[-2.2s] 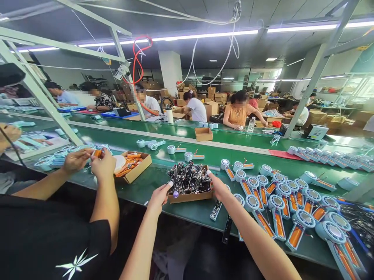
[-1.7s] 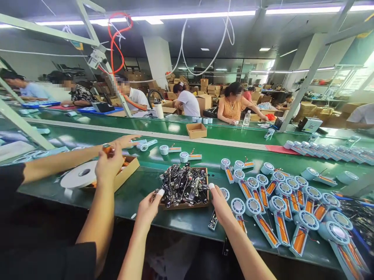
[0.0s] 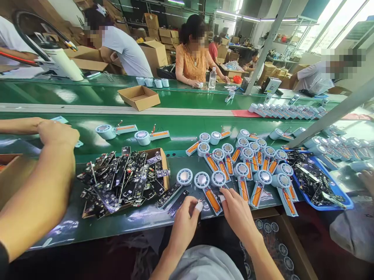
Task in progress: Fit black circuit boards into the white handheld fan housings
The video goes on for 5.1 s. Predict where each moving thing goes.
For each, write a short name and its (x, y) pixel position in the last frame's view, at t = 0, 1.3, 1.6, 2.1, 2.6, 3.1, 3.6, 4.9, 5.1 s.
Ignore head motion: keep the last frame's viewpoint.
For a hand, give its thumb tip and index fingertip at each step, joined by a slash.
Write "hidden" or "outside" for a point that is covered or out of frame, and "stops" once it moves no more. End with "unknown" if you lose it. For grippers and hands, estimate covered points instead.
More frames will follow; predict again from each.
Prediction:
fan housing with orange battery: (207, 191) (204, 200) (202, 200) (202, 199) (203, 198) (203, 200) (203, 197) (204, 201) (204, 201)
black circuit board: (198, 213) (191, 216) (191, 208) (191, 211) (191, 218) (195, 213) (195, 211) (188, 209) (188, 211)
left hand: (201, 202)/(201, 206) (189, 209)/(191, 200) (189, 212)/(195, 215) (188, 209)/(194, 209) (193, 205)/(195, 208) (191, 213)/(197, 203) (190, 211)/(198, 202) (186, 210)/(192, 197) (187, 213)/(198, 201)
right hand: (227, 199)/(218, 191) (212, 195)/(204, 191) (202, 196)/(197, 197) (202, 204)/(193, 191) (200, 206)/(191, 205) (202, 204)/(196, 208) (201, 202)/(198, 208) (215, 208)/(207, 200) (212, 209)/(203, 207)

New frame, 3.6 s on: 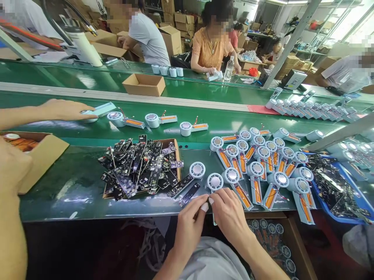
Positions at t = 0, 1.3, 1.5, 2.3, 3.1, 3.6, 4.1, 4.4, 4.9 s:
fan housing with orange battery: (215, 193) (216, 197) (216, 197) (214, 198) (212, 197) (213, 198) (212, 198) (215, 199) (216, 201)
black circuit board: (207, 205) (199, 202) (200, 204) (201, 202) (200, 205) (199, 205) (199, 205) (207, 204) (229, 221)
left hand: (203, 205)/(210, 197) (198, 204)/(204, 191) (199, 207)/(210, 196) (198, 206)/(201, 198) (200, 203)/(208, 195) (202, 202)/(207, 195) (204, 203)/(210, 199) (205, 206)/(212, 197) (219, 202)/(222, 201)
right hand: (213, 198)/(210, 203) (227, 205)/(220, 196) (225, 206)/(215, 203) (211, 200)/(205, 200) (212, 194)/(206, 197) (212, 195)/(206, 198) (210, 195)/(204, 196) (212, 197)/(208, 197) (220, 210)/(217, 208)

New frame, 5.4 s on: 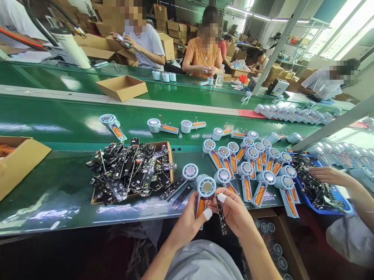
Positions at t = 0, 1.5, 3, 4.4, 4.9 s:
fan housing with fitted board: (182, 180) (182, 180) (187, 180) (186, 107) (193, 117)
fan housing with orange battery: (203, 199) (210, 198) (212, 191) (199, 106) (208, 115)
black circuit board: (221, 215) (217, 220) (213, 198) (199, 114) (208, 120)
fan housing with orange battery: (112, 126) (112, 126) (112, 126) (112, 126) (163, 118)
fan housing with orange battery: (161, 127) (161, 127) (161, 127) (161, 127) (200, 121)
left hand: (208, 206)/(207, 193) (209, 201)/(212, 195) (179, 190)/(183, 179) (190, 116)/(185, 113) (173, 111)/(169, 107)
right hand: (218, 194)/(215, 194) (215, 205)/(212, 221) (217, 208)/(218, 189) (196, 124)/(198, 120) (194, 129)/(196, 125)

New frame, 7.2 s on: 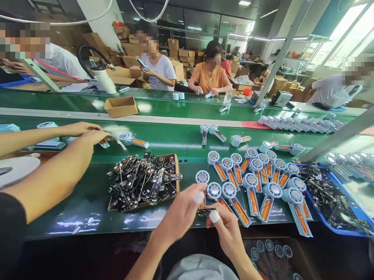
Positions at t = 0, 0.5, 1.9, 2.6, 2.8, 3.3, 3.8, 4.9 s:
black circuit board: (205, 212) (190, 211) (181, 216) (184, 215) (186, 217) (190, 217) (191, 215) (186, 215)
fan housing with orange battery: (202, 184) (201, 187) (195, 204) (196, 208) stops
left hand: (204, 191)/(212, 186) (187, 213)/(192, 210) (179, 215)/(177, 201) (188, 210)/(193, 211) (189, 213)/(194, 218) (186, 219)/(192, 220) (185, 219)/(192, 223) (183, 216)/(189, 213)
right hand: (210, 214)/(202, 225) (204, 193)/(199, 196) (203, 209)/(196, 204) (200, 211)/(193, 209) (200, 211)/(192, 209) (199, 212)/(192, 212) (198, 210)/(191, 209) (202, 205)/(199, 199)

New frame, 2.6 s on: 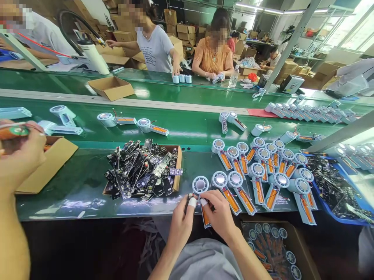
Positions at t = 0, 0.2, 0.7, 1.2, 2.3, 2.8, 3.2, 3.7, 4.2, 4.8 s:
black circuit board: (189, 202) (190, 203) (194, 203) (195, 202) (190, 202) (190, 203) (188, 207) (186, 209) (187, 208) (187, 206)
left hand: (194, 198)/(198, 199) (194, 201)/(199, 206) (191, 206)/(198, 208) (190, 206)/(198, 210) (188, 204)/(194, 201) (192, 204)/(196, 206) (192, 205)/(194, 198) (192, 207)/(196, 199) (193, 205)/(199, 197) (185, 210)/(196, 195)
right hand: (206, 199)/(199, 197) (206, 200)/(197, 198) (204, 200)/(197, 200) (204, 198)/(196, 198) (208, 194)/(205, 188) (200, 201)/(193, 203) (201, 199)/(195, 202) (202, 200)/(196, 202) (204, 198)/(194, 196) (215, 205)/(205, 199)

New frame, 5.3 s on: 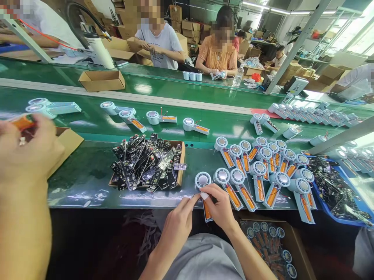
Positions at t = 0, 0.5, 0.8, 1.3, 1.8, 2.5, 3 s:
black circuit board: (193, 199) (190, 202) (189, 203) (197, 204) (196, 201) (212, 216) (216, 212)
left hand: (187, 208)/(201, 194) (189, 205)/(191, 193) (189, 204)/(191, 196) (193, 209)/(199, 199) (191, 204)/(202, 197) (194, 201)/(199, 196) (201, 198)/(205, 190)
right hand: (204, 193)/(197, 192) (203, 195)/(197, 194) (203, 196)/(197, 198) (205, 199)/(199, 204) (204, 196)/(195, 194) (205, 198)/(204, 197) (208, 203)/(211, 196)

